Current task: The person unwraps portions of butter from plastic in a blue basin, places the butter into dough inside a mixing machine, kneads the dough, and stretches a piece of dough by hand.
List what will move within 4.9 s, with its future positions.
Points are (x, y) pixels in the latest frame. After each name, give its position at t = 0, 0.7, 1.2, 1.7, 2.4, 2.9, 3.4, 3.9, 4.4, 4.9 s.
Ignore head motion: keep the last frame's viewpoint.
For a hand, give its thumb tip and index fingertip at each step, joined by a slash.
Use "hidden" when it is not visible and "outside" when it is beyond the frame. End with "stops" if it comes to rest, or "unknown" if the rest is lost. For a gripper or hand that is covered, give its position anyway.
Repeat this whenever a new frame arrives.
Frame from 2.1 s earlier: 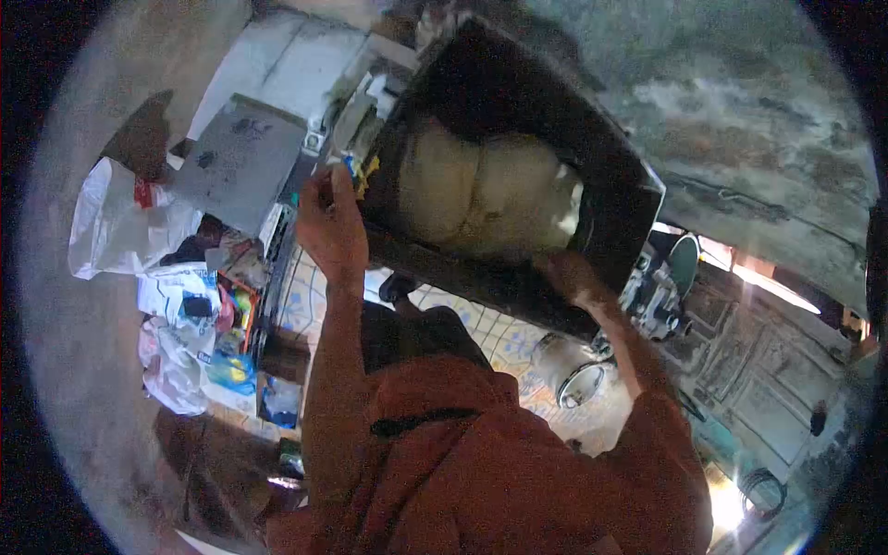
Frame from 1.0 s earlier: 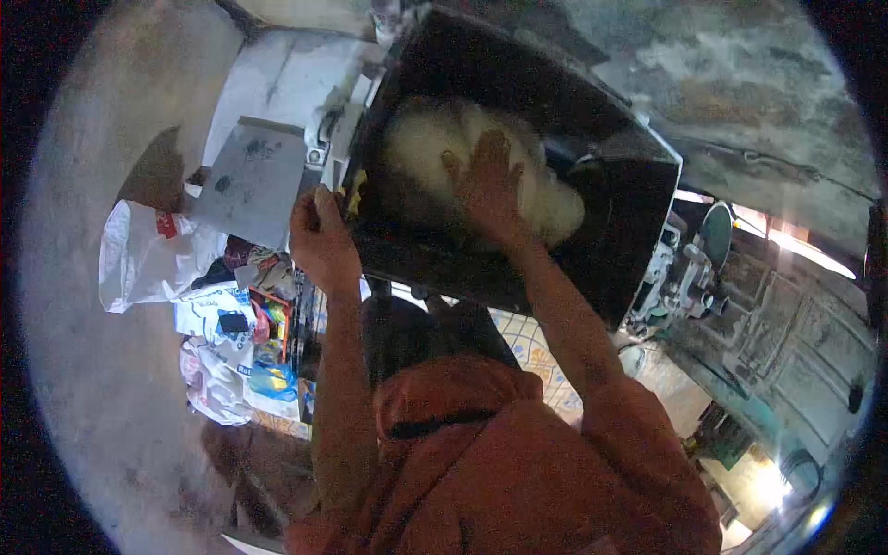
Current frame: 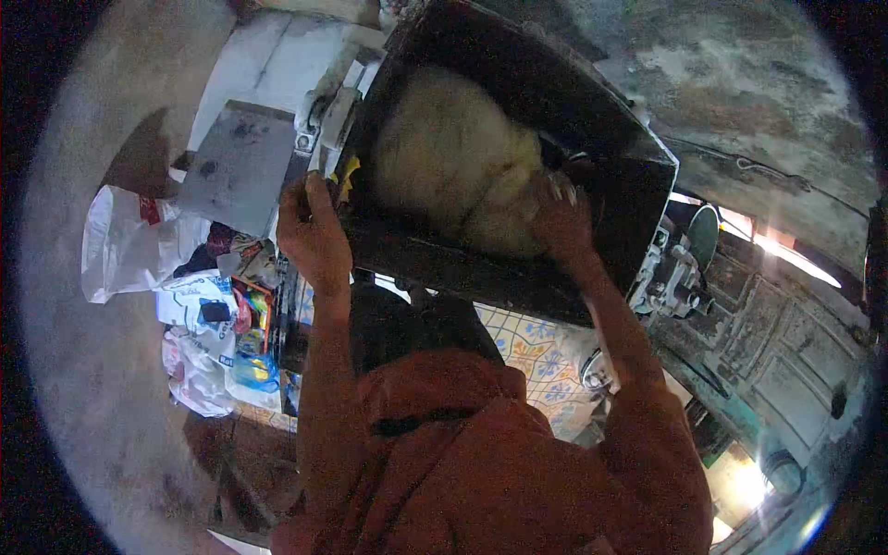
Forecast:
large mass of dough: (461, 164) (458, 159) (493, 174) (483, 169) (487, 172) (497, 181) (497, 181) (493, 184) (467, 175) (467, 175)
left hand: (314, 178)/(310, 180) (315, 178)/(314, 177) (318, 173)/(317, 179) (314, 177)/(311, 180) (305, 179)/(313, 177) (291, 184)/(309, 172) (292, 188)/(302, 173) (291, 186)/(305, 177) (296, 182)/(301, 170) (307, 182)/(306, 176)
right hand: (522, 206)/(543, 174) (602, 176)/(607, 153) (520, 231)/(523, 198) (584, 187)/(585, 166) (468, 198)/(460, 183) (374, 171)/(340, 173) (343, 174)/(375, 173) (429, 180)/(438, 169) (611, 223)/(609, 219) (572, 198)/(580, 189)

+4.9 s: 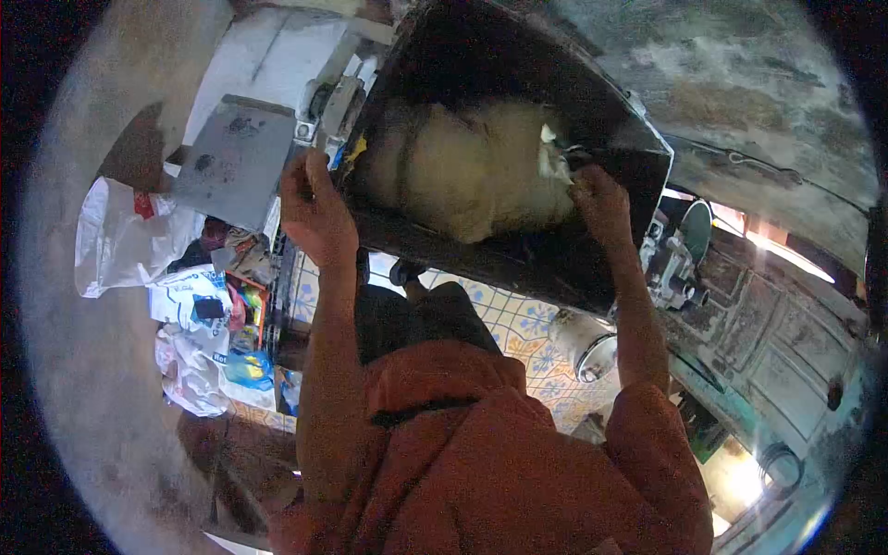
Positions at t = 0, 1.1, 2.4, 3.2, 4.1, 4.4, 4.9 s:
large mass of dough: (469, 166) (469, 166) (469, 166) (478, 158) (482, 156) (470, 149) (487, 155)
right hand: (572, 183)/(580, 175) (576, 190)/(598, 155) (591, 189)/(592, 174) (510, 234)/(508, 196) (575, 195)/(578, 180) (598, 201)/(600, 191) (552, 199)/(561, 175)

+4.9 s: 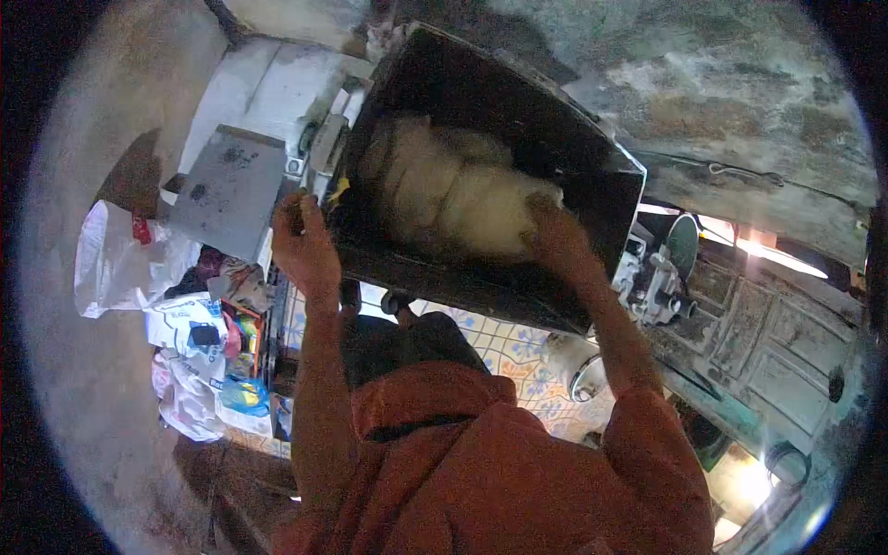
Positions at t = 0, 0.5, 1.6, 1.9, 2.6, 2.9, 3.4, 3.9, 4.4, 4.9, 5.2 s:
large mass of dough: (461, 189) (460, 194) (473, 186) (476, 193) (454, 189) (443, 190) (457, 190) (465, 191) stops
right hand: (526, 226)/(534, 203) (569, 220)/(555, 222) (496, 258)/(497, 214) (580, 238)/(589, 232) (509, 204)/(490, 186) (558, 212)/(557, 200) (472, 237)/(454, 218) (554, 211)/(553, 197) (557, 257)/(559, 248) (552, 261)/(550, 255) (563, 254)/(559, 245)

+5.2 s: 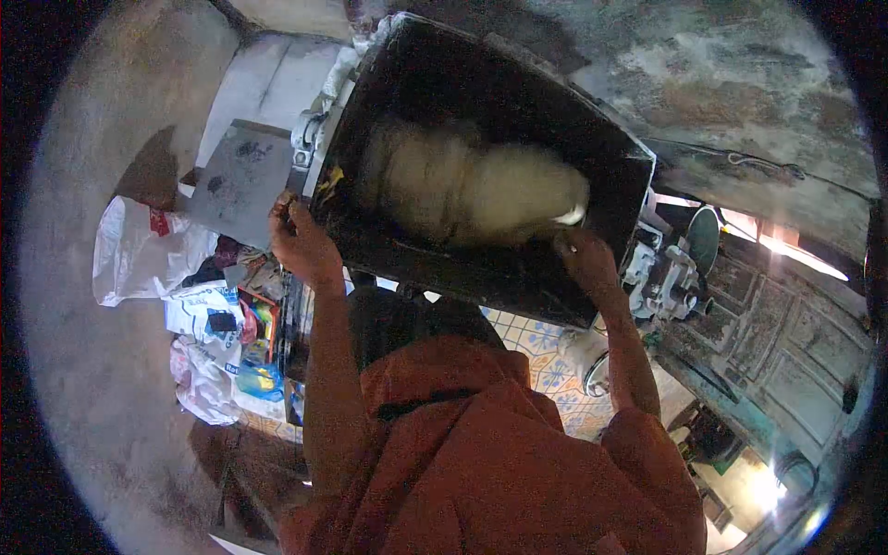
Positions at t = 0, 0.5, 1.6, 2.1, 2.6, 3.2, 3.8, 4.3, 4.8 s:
large mass of dough: (472, 183) (453, 167) (455, 172) (457, 181) (464, 180) (458, 178) (458, 178) (458, 178) (437, 170)
right hand: (564, 244)/(561, 234) (501, 266)/(491, 250) (551, 184)/(574, 148) (560, 239)/(565, 230) (500, 195)/(477, 179) (631, 194)/(643, 171) (544, 243)/(547, 239) (544, 243)/(540, 225) (506, 260)/(495, 238)

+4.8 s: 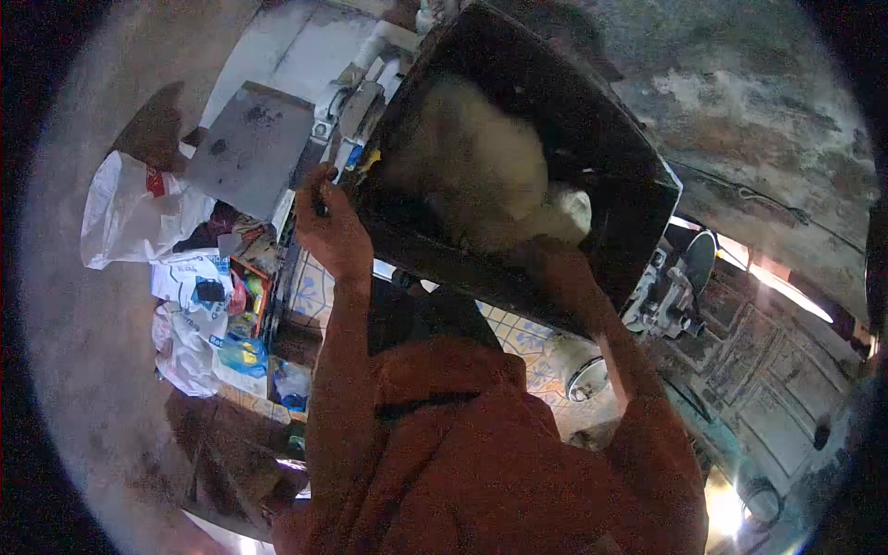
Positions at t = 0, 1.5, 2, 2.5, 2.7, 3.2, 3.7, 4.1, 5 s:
large mass of dough: (477, 166) (472, 179) (490, 180) (512, 184) stops
small piece of dough: hidden hidden hidden (636, 279) (601, 312) (541, 359) (509, 373) (514, 329) (486, 371)
left hand: (328, 182)/(327, 168) (328, 180)/(331, 169) (330, 184)/(331, 168) (332, 182)/(322, 166) (347, 209)/(301, 187) (546, 362)/(538, 329) (504, 405)/(533, 345) (428, 433)/(312, 284) (498, 396)/(498, 337)
right hand: (533, 267)/(525, 243) (578, 254)/(577, 234) (529, 213)/(512, 194) (623, 285)/(640, 242) (635, 349)/(629, 267) (623, 389)/(644, 298) (559, 394)/(637, 336) (518, 338)/(565, 281) (473, 339)/(599, 293)

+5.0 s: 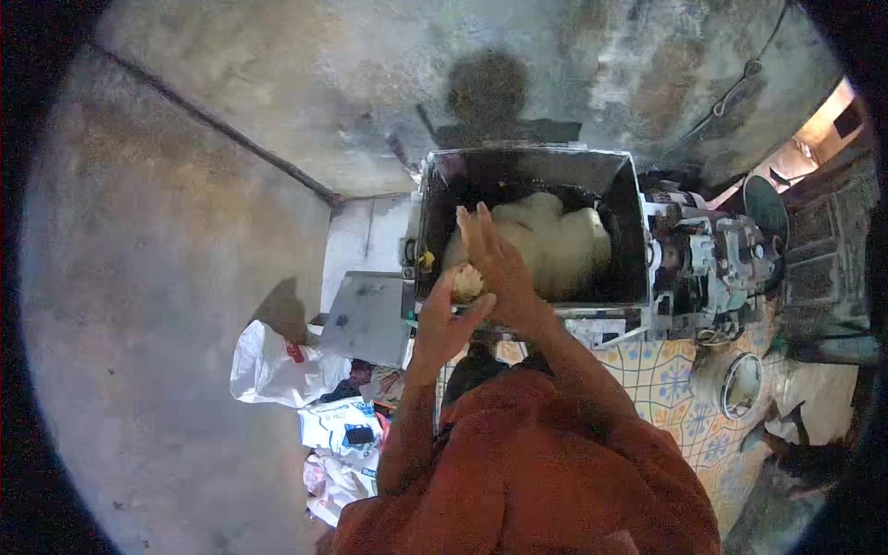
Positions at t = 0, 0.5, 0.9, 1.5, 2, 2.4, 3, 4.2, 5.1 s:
small piece of dough: (466, 283) (419, 280) (445, 280) (439, 304) (451, 279) (462, 292) (435, 296) (413, 310) (415, 313)
left hand: (476, 291)/(470, 268) (417, 281)/(414, 268) (435, 284)/(441, 265) (434, 297)/(443, 292) (401, 272)/(436, 255) (436, 307)/(423, 266) (409, 297)/(405, 283) (426, 325)/(420, 303) (394, 318)/(402, 315)
right hand: (462, 278)/(468, 211) (468, 297)/(484, 209) (440, 302)/(451, 263) (444, 332)/(420, 253) (463, 285)/(470, 272) (456, 290)/(451, 253) (433, 298)/(438, 272) (415, 328)/(421, 309) (420, 293)/(422, 288)

